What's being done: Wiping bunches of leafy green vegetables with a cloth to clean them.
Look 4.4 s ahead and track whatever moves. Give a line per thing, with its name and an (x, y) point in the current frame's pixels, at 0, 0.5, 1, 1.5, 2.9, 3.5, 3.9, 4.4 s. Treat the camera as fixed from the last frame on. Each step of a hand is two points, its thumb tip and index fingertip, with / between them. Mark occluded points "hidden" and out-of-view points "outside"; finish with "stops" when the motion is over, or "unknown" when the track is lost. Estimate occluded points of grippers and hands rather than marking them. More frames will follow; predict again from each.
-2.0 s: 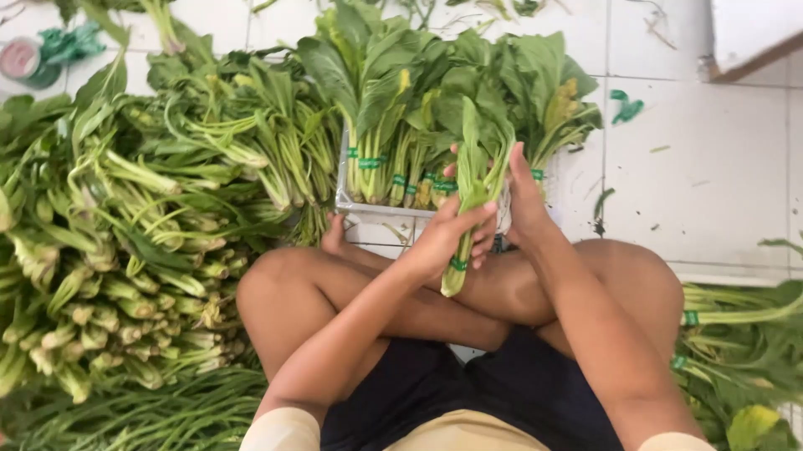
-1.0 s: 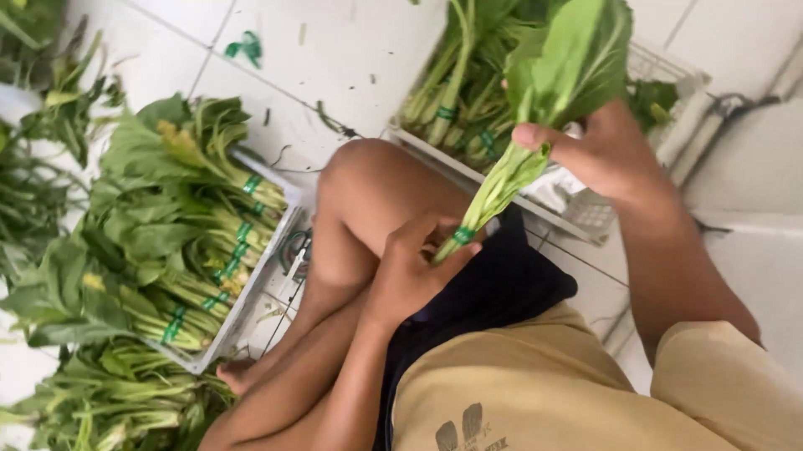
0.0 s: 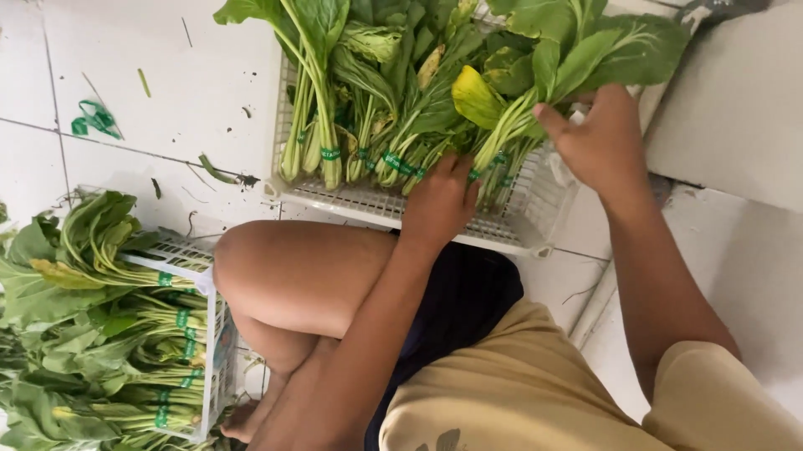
white cloth: (567, 144) (552, 149) (561, 146) (553, 195) outside (171, 358) (144, 380) (163, 380)
left hand: (472, 186)/(467, 159) (493, 194)/(492, 157) (487, 200)/(501, 162) (501, 191)/(522, 180) outside (103, 405)/(111, 396) (101, 410)/(113, 394) (86, 418)/(101, 401)
right hand: (541, 113)/(560, 110) (556, 102)/(568, 88) (540, 132)/(567, 134) (533, 138)/(559, 129) (178, 442)/(171, 397) (173, 353)/(176, 339) (133, 395)/(135, 355) (135, 384)/(156, 354)

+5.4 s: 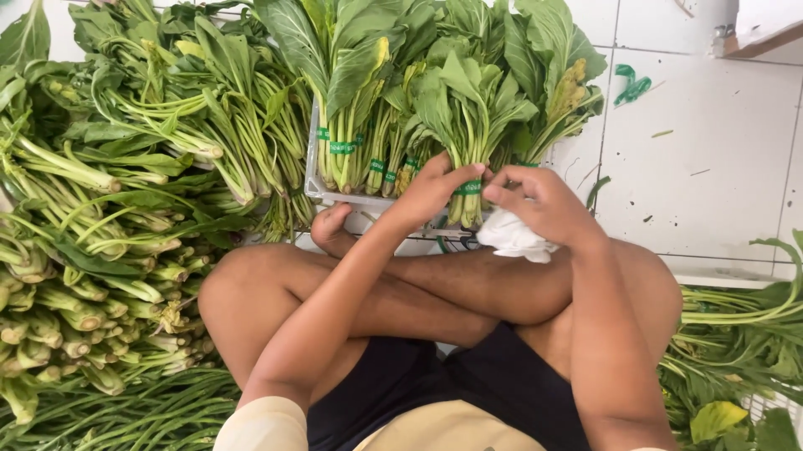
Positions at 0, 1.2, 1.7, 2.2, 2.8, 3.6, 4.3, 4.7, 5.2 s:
white cloth: (514, 236) (480, 227) (475, 220) (474, 223) (518, 183) (439, 213) (453, 208) (454, 235) (449, 219)
full banded bunch of leafy greens: (470, 132) (455, 143) (451, 139) (453, 138) (429, 118) (401, 102) (413, 105) stops
left hand: (480, 165)/(478, 150) (434, 180)/(444, 207) (445, 174)/(444, 200) (448, 170)/(453, 194) (412, 142)/(447, 145) (387, 134)/(413, 137) (399, 133)/(425, 141) (396, 130)/(423, 135) (403, 132)/(425, 136)
right hand: (488, 188)/(491, 199) (461, 191)/(474, 189) (459, 177)/(464, 185) (461, 181)/(465, 184) (549, 132)/(530, 150) (440, 228)/(442, 217) (434, 208)/(434, 189) (429, 229)/(440, 222) (435, 208)/(430, 193)

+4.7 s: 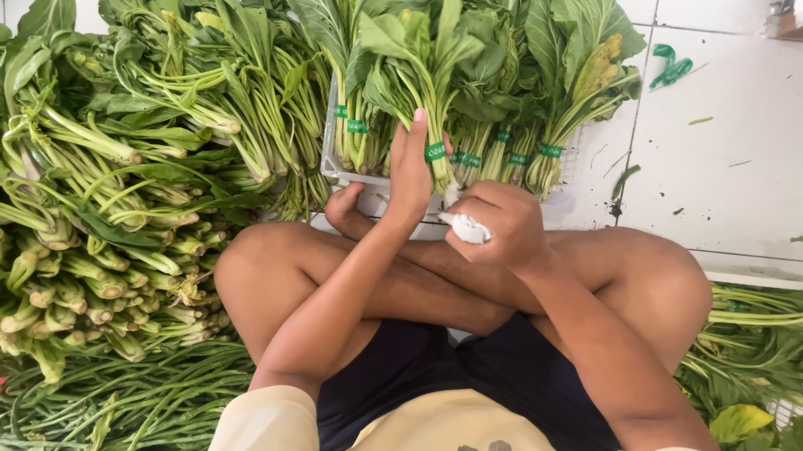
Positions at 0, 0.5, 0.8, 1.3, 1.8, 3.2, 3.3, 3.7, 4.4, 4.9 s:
white cloth: (467, 225) (462, 209) (461, 211) (467, 209) (477, 218) (477, 195) (476, 197) (482, 209) (482, 207) (464, 220)
full banded bunch of leafy greens: (427, 88) (428, 90) (430, 91) (427, 91) (428, 89) (436, 96) (436, 96) (443, 98) (438, 95) (435, 91)
left hand: (411, 116)/(437, 122) (417, 118)/(439, 123) (420, 116)/(443, 121) (420, 116)/(442, 118) (419, 116)/(442, 119) (440, 130)/(441, 114) (441, 131)/(441, 114) (442, 132)/(451, 130) (438, 128)/(447, 121) (434, 123)/(449, 122)
right hand: (441, 218)/(452, 212) (448, 197)/(444, 182) (444, 201)/(446, 189) (443, 197)/(448, 183) (452, 204)/(457, 201) (460, 189)/(456, 168) (462, 189)/(455, 171) (466, 201)/(459, 201) (462, 202)/(460, 201) (448, 206)/(445, 201)

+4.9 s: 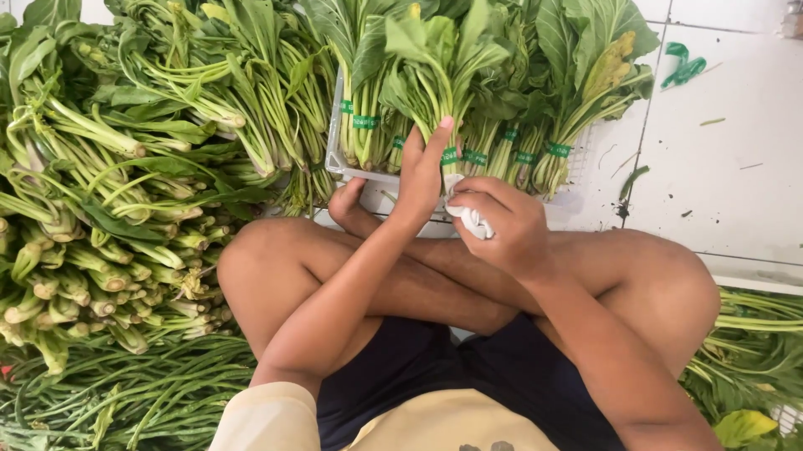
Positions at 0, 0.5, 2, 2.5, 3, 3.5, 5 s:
white cloth: (470, 219) (488, 217) (470, 211) (470, 215) (469, 220) (473, 209) (577, 423)
full banded bunch of leafy greens: (443, 88) (442, 91) (430, 87) (434, 88) (431, 89) (431, 85) (454, 282)
left hand: (441, 120)/(456, 120) (438, 122)/(456, 121) (432, 118)/(447, 121) (435, 118)/(450, 124) (441, 125)/(446, 123) (441, 117)/(445, 126) (461, 344)/(503, 301)
right hand: (455, 205)/(451, 199) (456, 214)/(471, 212) (457, 198)/(456, 190) (457, 200)/(457, 193) (456, 199)/(451, 193) (461, 190)/(453, 185) (583, 446)/(609, 386)

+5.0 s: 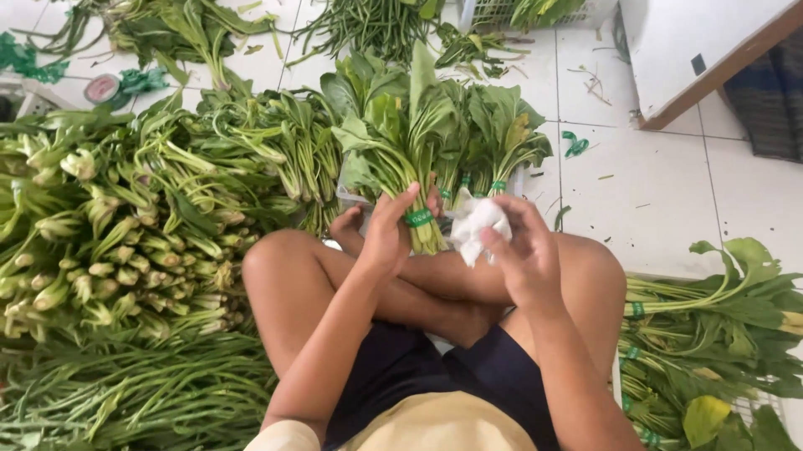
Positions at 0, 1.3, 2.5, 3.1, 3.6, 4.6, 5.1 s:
white cloth: (478, 228) (428, 324) (457, 133) (452, 129) (444, 124) (435, 141) (435, 139)
full banded bunch of leafy greens: (404, 150) (356, 211) (420, 64) (398, 68) (389, 68) (397, 62) (400, 64)
left hand: (411, 184)/(432, 175) (368, 258)/(403, 236) (424, 88)/(442, 85) (407, 86)/(422, 79) (403, 85)/(417, 78) (392, 79)/(427, 89) (412, 92)/(428, 84)
right hand: (480, 232)/(489, 204) (431, 315)/(411, 316) (451, 145)/(443, 129) (440, 147)/(436, 125) (433, 143)/(438, 126) (432, 163)/(424, 147) (435, 150)/(423, 128)

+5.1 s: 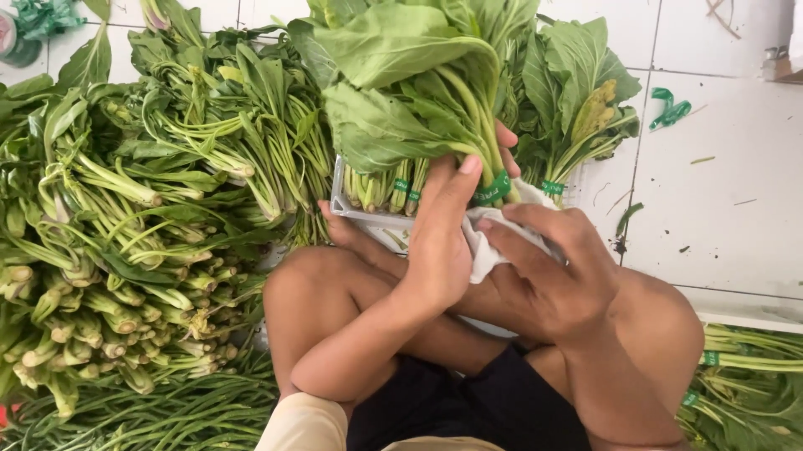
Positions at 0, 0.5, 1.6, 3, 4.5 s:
white cloth: (502, 236) (528, 260) (559, 253) (534, 210) (528, 233)
full banded bunch of leafy greens: (449, 94) (448, 96) (494, 125) (534, 114) (493, 125)
left hand: (470, 167)/(502, 135) (461, 155)/(494, 121) (470, 208)/(460, 196) (506, 225)/(515, 198) (432, 194)/(468, 183)
right hand: (499, 243)/(485, 225) (515, 290)/(537, 257) (552, 276)/(581, 242) (508, 230)/(504, 220) (516, 272)/(510, 261)

